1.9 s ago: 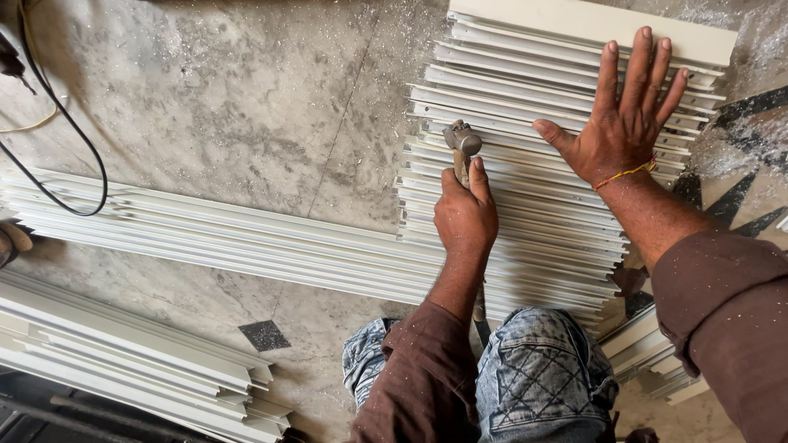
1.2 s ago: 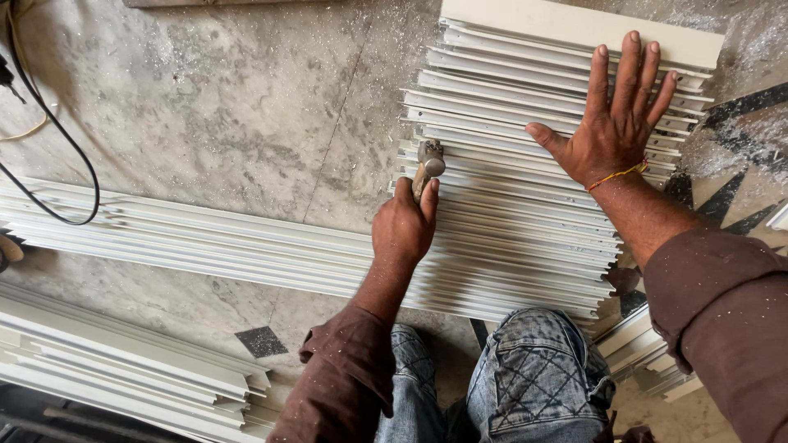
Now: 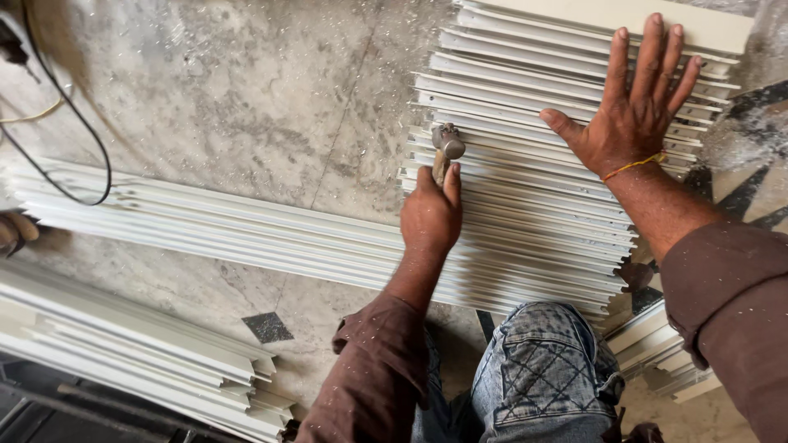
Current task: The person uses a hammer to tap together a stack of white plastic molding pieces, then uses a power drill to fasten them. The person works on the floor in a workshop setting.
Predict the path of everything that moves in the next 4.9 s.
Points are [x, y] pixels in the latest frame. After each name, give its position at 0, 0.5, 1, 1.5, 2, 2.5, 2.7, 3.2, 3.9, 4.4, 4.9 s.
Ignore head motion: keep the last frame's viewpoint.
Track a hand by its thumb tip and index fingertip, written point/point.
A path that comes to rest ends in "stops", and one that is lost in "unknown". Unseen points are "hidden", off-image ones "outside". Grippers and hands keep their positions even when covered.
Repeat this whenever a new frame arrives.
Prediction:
hammer with wooden handle: [440, 172] [452, 173] [458, 174] [417, 186] [416, 173] [414, 175] [414, 172] [435, 184] [452, 187] [440, 209] [422, 196]
left hand: [457, 169]/[437, 185] [468, 172]/[447, 189] [475, 163]/[457, 180] [433, 180]/[416, 188] [430, 170]/[411, 182] [429, 175]/[405, 182] [429, 175]/[406, 182] [450, 174]/[436, 190] [467, 177]/[452, 194] [453, 213]/[431, 220] [436, 199]/[413, 204]
right hand: [547, 114]/[619, 37] [552, 112]/[623, 33] [549, 108]/[621, 31] [552, 111]/[622, 31] [552, 112]/[617, 38] [505, 135]/[558, 76] [502, 135]/[558, 76] [501, 137]/[555, 78] [503, 138]/[560, 78] [503, 136]/[555, 78] [502, 136]/[554, 76]

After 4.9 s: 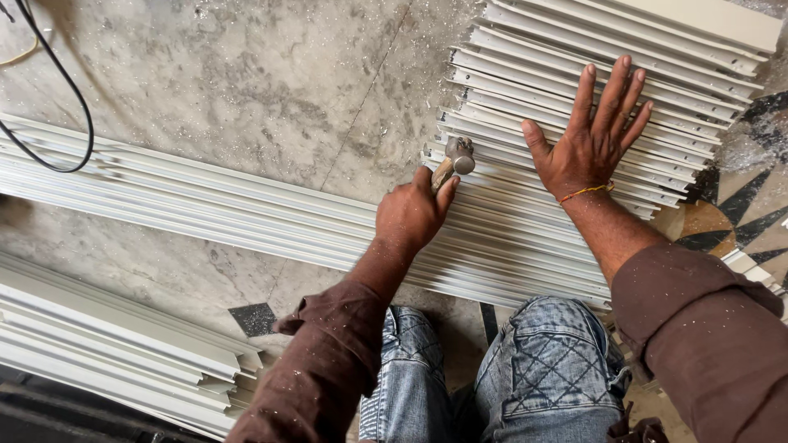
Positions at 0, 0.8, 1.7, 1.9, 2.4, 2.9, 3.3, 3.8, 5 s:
hammer with wooden handle: [441, 178] [463, 185] [480, 186] [463, 199] [438, 197] [444, 190] [449, 194] [465, 200] [440, 204]
left hand: [456, 183]/[429, 187] [480, 176]/[463, 191] [495, 181]/[477, 196] [477, 196]/[457, 208] [454, 197]/[430, 207] [457, 192]/[433, 200] [461, 195]/[436, 201] [481, 201]/[458, 213] [455, 204]/[433, 212]
right hand: [531, 125]/[591, 70] [529, 123]/[592, 68] [533, 122]/[593, 66] [531, 124]/[591, 69] [531, 123]/[591, 69] [512, 142]/[566, 94] [514, 146]/[571, 96] [513, 145]/[571, 96] [503, 151]/[568, 97]

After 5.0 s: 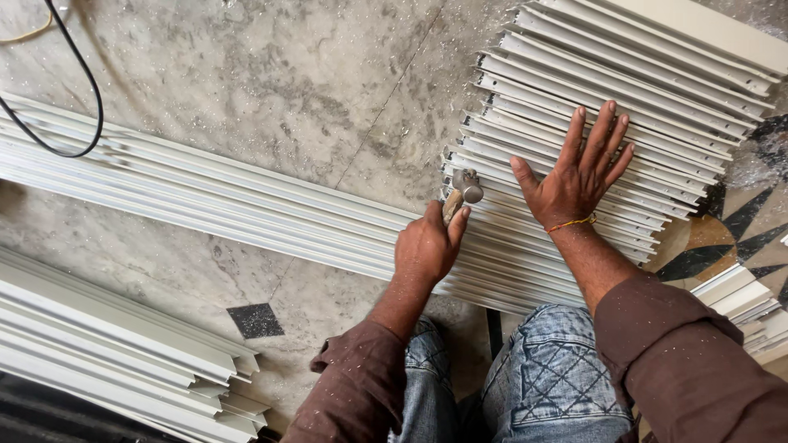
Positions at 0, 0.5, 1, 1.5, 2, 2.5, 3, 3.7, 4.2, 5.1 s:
hammer with wooden handle: [451, 208] [446, 206] [470, 214] [475, 216] [453, 231] [438, 217] [438, 207] [452, 263] [458, 234] [470, 219]
left hand: [467, 210]/[443, 216] [458, 214]/[430, 212] [487, 211]/[467, 225] [492, 217]/[470, 231] [474, 224]/[447, 218] [449, 223]/[433, 199] [448, 215]/[432, 192] [473, 243]/[458, 245] [473, 236]/[450, 217] [485, 226]/[460, 234]
right hand: [517, 159]/[582, 109] [522, 156]/[586, 109] [522, 157]/[585, 110] [521, 155]/[583, 109] [523, 156]/[588, 108] [526, 158]/[589, 110] [527, 155]/[592, 109] [531, 170]/[581, 121] stops

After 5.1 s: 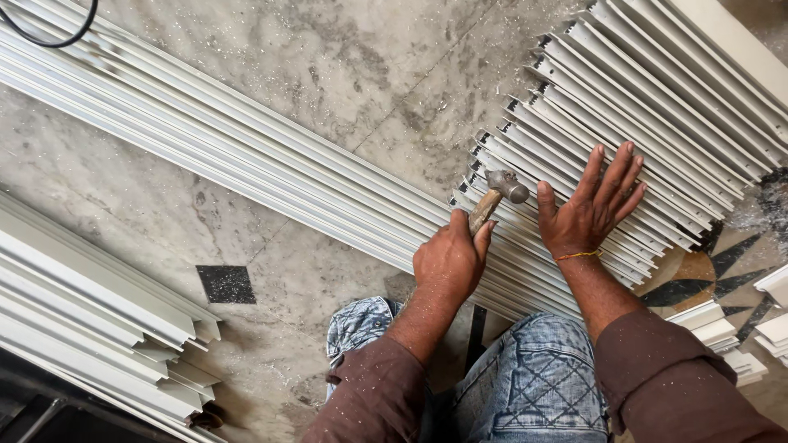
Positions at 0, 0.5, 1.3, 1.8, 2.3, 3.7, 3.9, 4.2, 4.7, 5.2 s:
hammer with wooden handle: [479, 217] [480, 218] [484, 220] [468, 213] [487, 223] [478, 227] [486, 234] [492, 234] [469, 240] [472, 233]
left hand: [493, 226]/[464, 229] [495, 224]/[468, 223] [498, 232]/[471, 231] [475, 229]/[447, 221] [494, 236]/[466, 230] [488, 238]/[461, 236] [499, 244]/[474, 248] [504, 241]/[478, 247] [479, 249]/[452, 252] [487, 250]/[458, 249]

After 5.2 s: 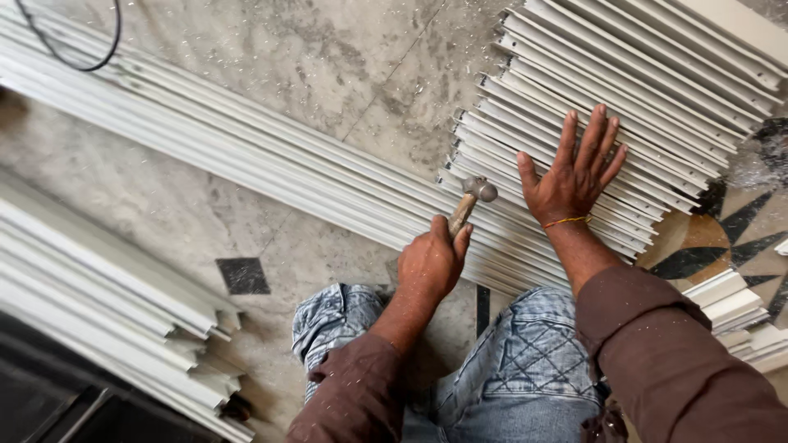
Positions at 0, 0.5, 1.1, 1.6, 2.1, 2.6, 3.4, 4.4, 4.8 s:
hammer with wooden handle: [459, 218] [452, 232] [448, 220] [453, 221] [452, 220] [461, 238] [447, 230] [474, 251] [446, 262]
left hand: [475, 233]/[448, 236] [462, 240]/[438, 237] [451, 233]/[428, 229] [460, 231]/[438, 229] [462, 229]/[441, 234] [470, 242]/[449, 245] [453, 246]/[430, 240] [486, 253]/[464, 260] [465, 269]/[441, 256]
right hand: [525, 155]/[577, 116] [526, 157]/[578, 116] [527, 160]/[580, 118] [525, 160]/[577, 117] [525, 158]/[579, 118] [527, 159]/[579, 120] [501, 186]/[555, 151] [497, 190]/[553, 156] [507, 192]/[557, 158]

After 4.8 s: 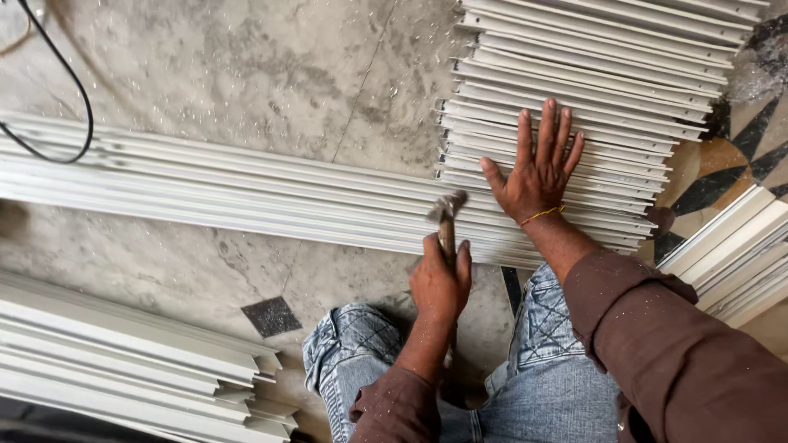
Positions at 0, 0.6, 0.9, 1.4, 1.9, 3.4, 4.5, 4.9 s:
hammer with wooden handle: [447, 242] [461, 217] [457, 197] [464, 141] [299, 43] [224, 29] stops
dark corded power drill: hidden hidden hidden hidden outside outside outside [45, 161]
left hand: [466, 244]/[440, 238] [468, 226]/[449, 214] [467, 206]/[447, 196] [476, 156]/[458, 152] [312, 42]/[280, 0] [412, 200]/[376, 123] outside outside
right hand: [486, 157]/[526, 110] [483, 159]/[524, 111] [484, 160]/[525, 114] [480, 163]/[519, 114] [483, 161]/[521, 115] [536, 4]/outside [416, 58]/outside [432, 80]/outside

